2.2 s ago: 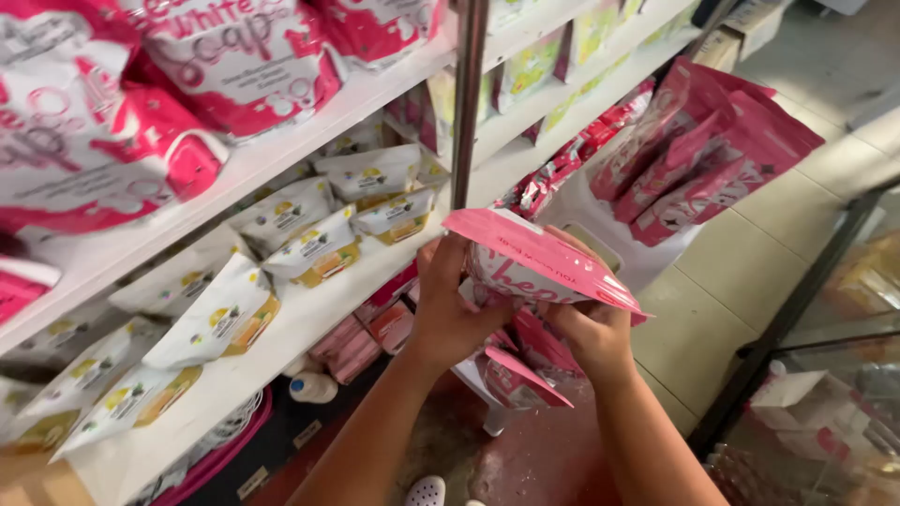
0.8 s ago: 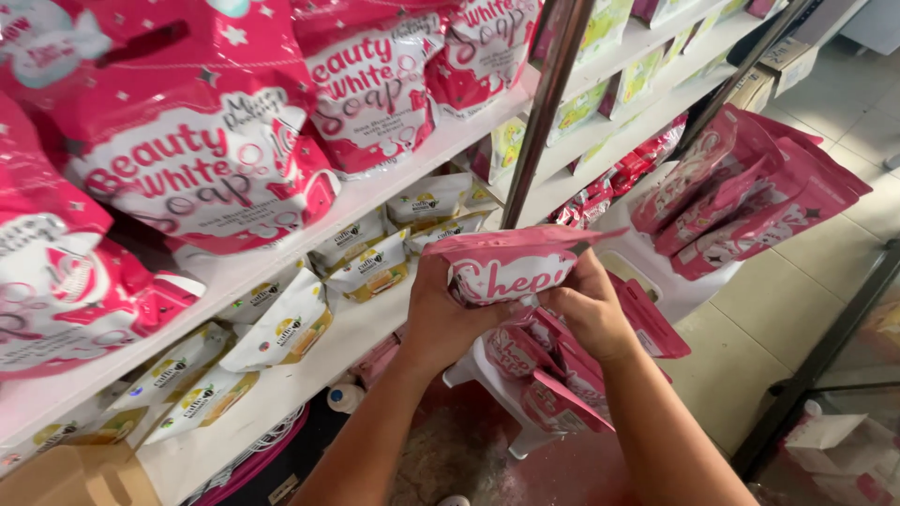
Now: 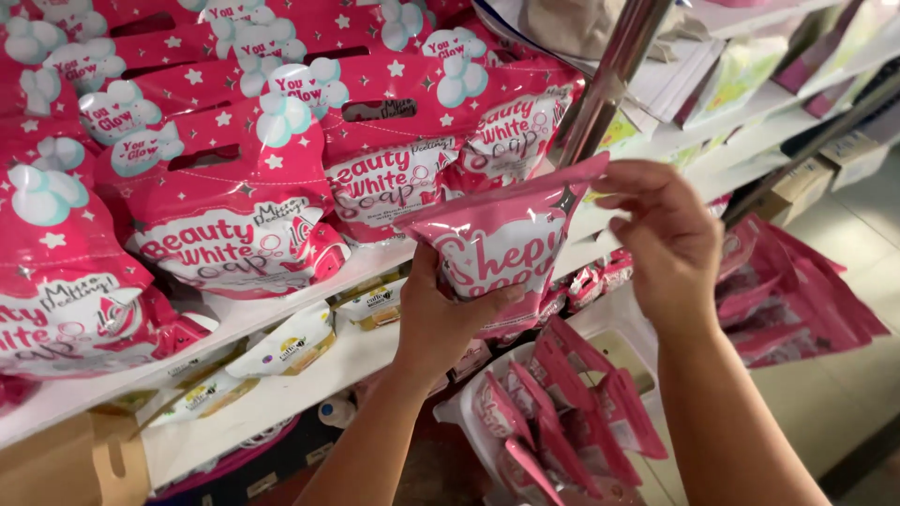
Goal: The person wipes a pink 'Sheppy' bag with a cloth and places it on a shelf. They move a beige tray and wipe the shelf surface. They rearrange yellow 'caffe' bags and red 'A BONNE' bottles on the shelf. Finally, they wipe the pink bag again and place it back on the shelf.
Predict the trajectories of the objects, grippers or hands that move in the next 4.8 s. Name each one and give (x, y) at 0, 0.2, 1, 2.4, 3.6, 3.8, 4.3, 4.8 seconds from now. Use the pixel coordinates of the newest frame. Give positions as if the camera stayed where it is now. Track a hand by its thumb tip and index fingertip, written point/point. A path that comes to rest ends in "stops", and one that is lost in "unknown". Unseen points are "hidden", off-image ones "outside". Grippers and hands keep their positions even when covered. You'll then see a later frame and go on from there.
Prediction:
pink Shepu Appu pouch: (499, 250) (526, 216) (570, 172) (593, 134) (560, 144) (549, 151) (550, 152) (539, 155)
beige cloth: (584, 22) (584, 22) (584, 22) (584, 22) (584, 22) (568, 12) outside outside
blue pen: hidden hidden hidden outside (691, 25) (704, 30) (704, 30) hidden
left hand: (514, 290)/(469, 233) (544, 252)/(491, 204) (596, 205)/(533, 172) (619, 163)/(553, 141) (586, 173)/(524, 145) (571, 180)/(511, 153) (571, 182)/(511, 149) (564, 177)/(509, 156)
right hand: (623, 230)/(614, 174) (684, 111)/(687, 83) (581, 74)/(584, 16) (643, 39)/(633, 26) (564, 76)/outside (542, 85)/outside outside outside

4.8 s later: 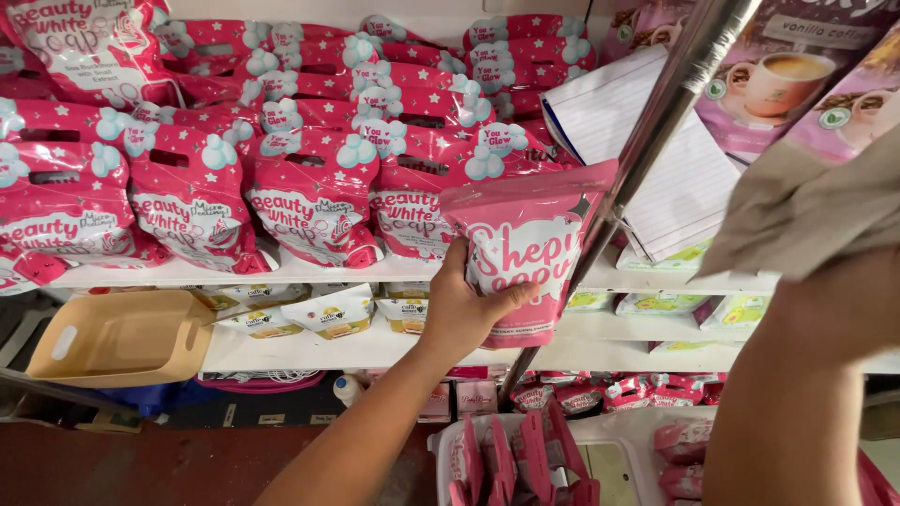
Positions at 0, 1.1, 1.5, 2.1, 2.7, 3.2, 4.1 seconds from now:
pink Shepu Appu pouch: (523, 256) (384, 315) (290, 347) (202, 346) (143, 356) (151, 342) (158, 339)
beige cloth: (809, 211) (355, 381) (252, 411) (133, 405) (84, 403) (116, 379) (123, 378)
left hand: (533, 290)/(498, 244) (306, 370)/(318, 298) (191, 398)/(213, 334) (92, 400)/(94, 341) outside (97, 378)/(79, 317) (124, 389)/(130, 386)
right hand: (838, 152)/outside (366, 370)/(404, 332) (280, 391)/(317, 358) (158, 399)/(206, 353) (108, 393)/(129, 377) (121, 378)/(149, 356) (124, 375)/(148, 354)

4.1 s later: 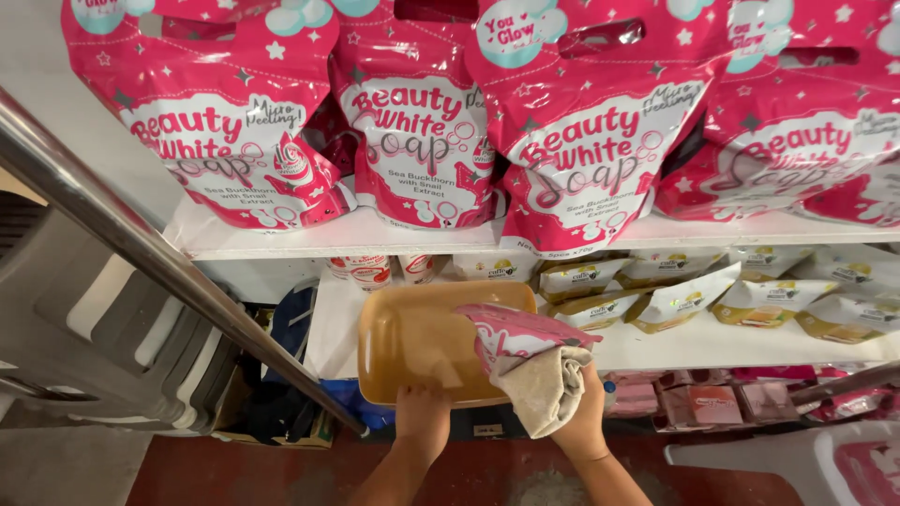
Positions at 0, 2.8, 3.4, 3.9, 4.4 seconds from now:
pink Shepu Appu pouch: (517, 339) (497, 334) stops
beige cloth: (543, 388) (445, 354) (426, 319) (421, 336) (421, 336)
beige plastic tray: (439, 342) hidden hidden (444, 436) (441, 427)
right hand: (526, 385)/(552, 355) (446, 355)/(468, 321) (427, 343)/(459, 318) (489, 428)/(505, 412) (501, 459)/(504, 427)

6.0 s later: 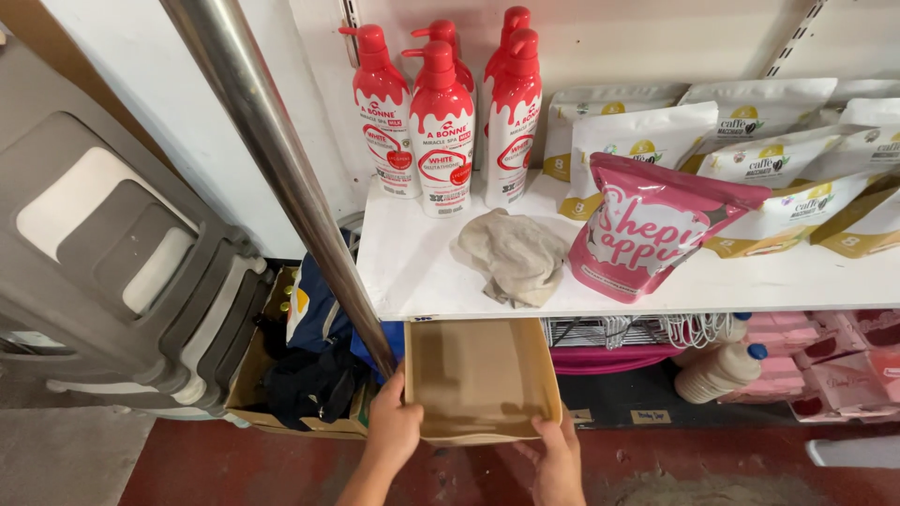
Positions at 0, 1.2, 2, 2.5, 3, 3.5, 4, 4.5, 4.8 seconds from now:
beige plastic tray: (480, 377) (470, 352) (455, 336) (442, 348) (421, 340) stops
left hand: (413, 405)/(410, 354) (484, 426)/(463, 405) (446, 368)/(448, 354) (461, 373)/(442, 322) (486, 407)/(481, 347) (542, 428)/(543, 357) (580, 408)/(569, 311) (604, 350)/(592, 225) (655, 347)/(639, 202)
right hand: (541, 415)/(548, 392) (548, 321)/(542, 312) (525, 339)/(533, 317) (506, 349)/(532, 317) (515, 387)/(550, 336) (567, 428)/(600, 359) (619, 428)/(651, 337) (661, 385)/(701, 270) (733, 380)/(778, 254)

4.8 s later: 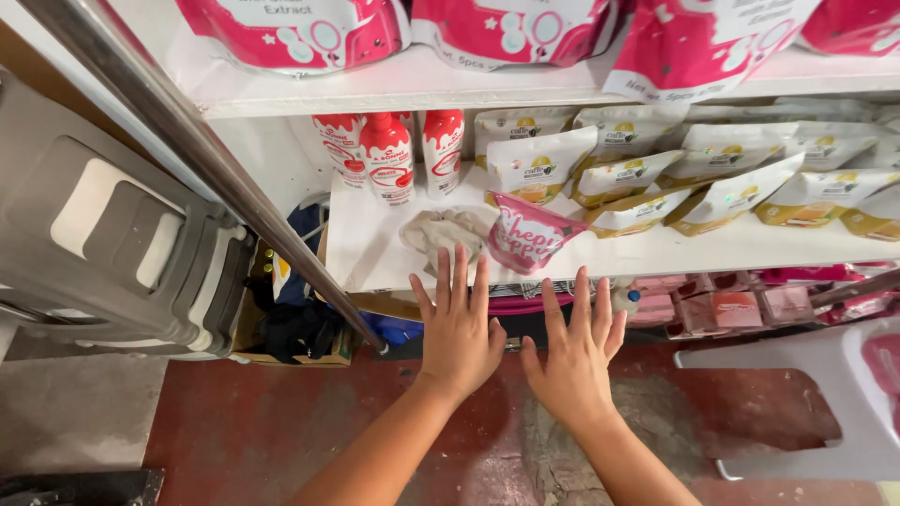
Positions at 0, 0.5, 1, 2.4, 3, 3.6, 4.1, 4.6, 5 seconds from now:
pink Shepu Appu pouch: (530, 235) (530, 235) (530, 235) (522, 219) (434, 226) (436, 215) stops
beige cloth: (442, 236) (442, 236) (442, 236) (413, 236) (374, 241) (388, 250) stops
white and yellow caffe bag: (637, 212) (637, 212) (637, 212) (637, 212) (637, 212) (637, 212) (637, 212) (637, 212) (674, 198)
left hand: (493, 324)/(479, 255) (520, 321)/(507, 246) (494, 290)/(480, 219) (436, 267)/(419, 243) (412, 275)/(380, 236) (562, 253)/(555, 220) (671, 221)/(665, 167) (701, 201)/(693, 145) (679, 184)/(673, 180)
right hand: (526, 341)/(548, 280) (560, 341)/(580, 276) (554, 297)/(583, 233) (543, 218)/(541, 210) (454, 229)/(465, 207) (573, 243)/(607, 198) (693, 203)/(729, 155) (733, 196)/(764, 136) (758, 196)/(777, 136)

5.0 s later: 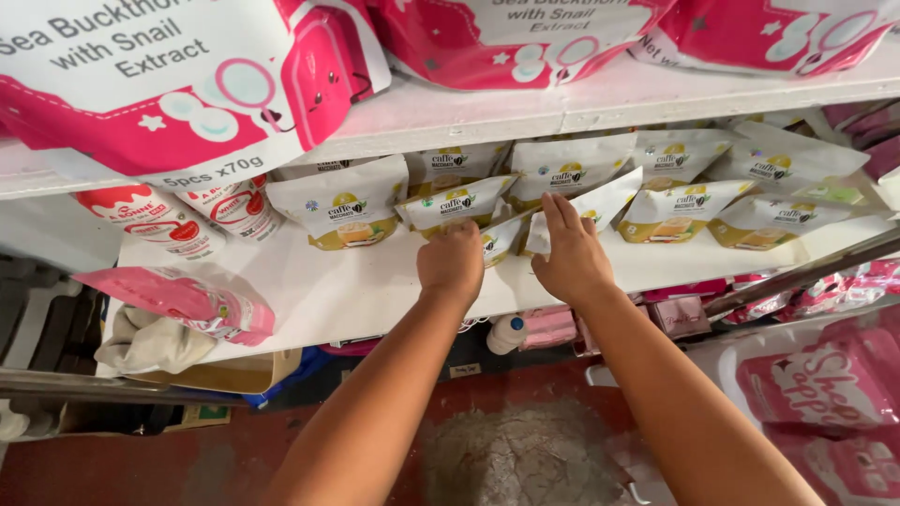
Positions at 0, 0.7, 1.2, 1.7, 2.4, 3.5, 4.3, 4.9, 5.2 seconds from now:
white and yellow caffe bag: (499, 240) (508, 236) (536, 240) (550, 235) (575, 227) (616, 235) (616, 235) (616, 235) (603, 212)
white and yellow caffe bag: (591, 211) (575, 233) (570, 240) (577, 244) (583, 232) (584, 203) (618, 212) (644, 219) (659, 223)
white and yellow caffe bag: (678, 211) (678, 211) (678, 211) (678, 211) (678, 211) (697, 219) (749, 216) (802, 204) (802, 204)
left hand: (468, 244)/(466, 237) (492, 250)/(489, 245) (538, 251)/(527, 252) (564, 250)/(554, 254) (611, 251)/(572, 232) (689, 256)/(671, 200) (733, 251)/(712, 197) (690, 221)/(689, 160) (635, 221)/(564, 175)
right hand: (537, 259)/(550, 193) (568, 241)/(600, 199) (597, 271)/(614, 238) (644, 274)/(666, 221) (649, 284)/(677, 234) (746, 198)/(735, 187) (778, 198)/(756, 189) (727, 207)/(726, 167) (664, 216)/(664, 174)

